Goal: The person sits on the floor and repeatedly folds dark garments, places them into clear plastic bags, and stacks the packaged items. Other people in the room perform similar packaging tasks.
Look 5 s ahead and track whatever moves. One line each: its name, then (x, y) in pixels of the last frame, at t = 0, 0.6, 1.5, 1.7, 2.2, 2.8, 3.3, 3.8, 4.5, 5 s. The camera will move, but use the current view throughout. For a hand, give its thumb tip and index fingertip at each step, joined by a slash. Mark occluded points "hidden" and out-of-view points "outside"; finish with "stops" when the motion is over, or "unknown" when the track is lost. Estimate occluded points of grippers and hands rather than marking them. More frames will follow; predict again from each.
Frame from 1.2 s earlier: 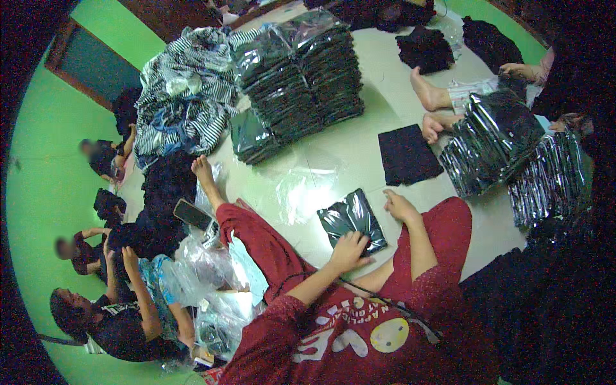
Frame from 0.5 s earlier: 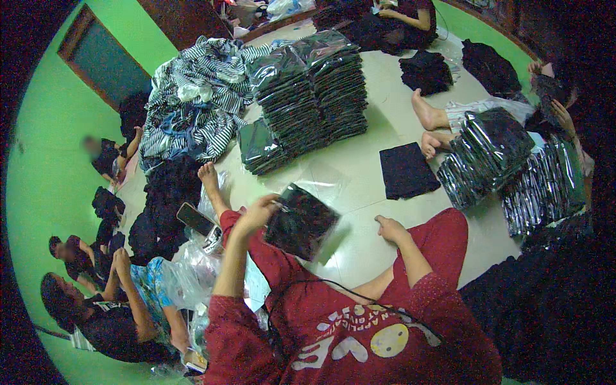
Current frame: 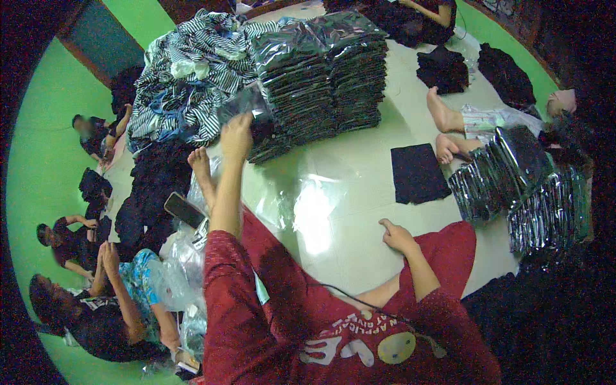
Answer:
dark garment in clear plastic bag: (245, 109) (254, 125) stops
empty clear plastic bag: (313, 197) (313, 197) (332, 190) (369, 220) (386, 248) (372, 242) (371, 248) (358, 239) (365, 261) (373, 260)
left hand: (245, 129)/(248, 116) (286, 159)/(281, 147) (315, 212)/(311, 209) (351, 246)/(351, 237) (355, 252)/(352, 244) (333, 233)/(326, 232) (340, 243)/(342, 246) (327, 238)/(326, 237) (354, 239)/(351, 246) (351, 246)/(347, 252)
right hand: (385, 236)/(381, 223) (385, 234)/(379, 219) (371, 237)/(363, 225) (384, 224)/(378, 209) (374, 229)/(367, 217) (365, 243)/(360, 234) (370, 243)/(364, 233) (383, 229)/(377, 214) (358, 250)/(350, 232) (374, 239)/(367, 221)

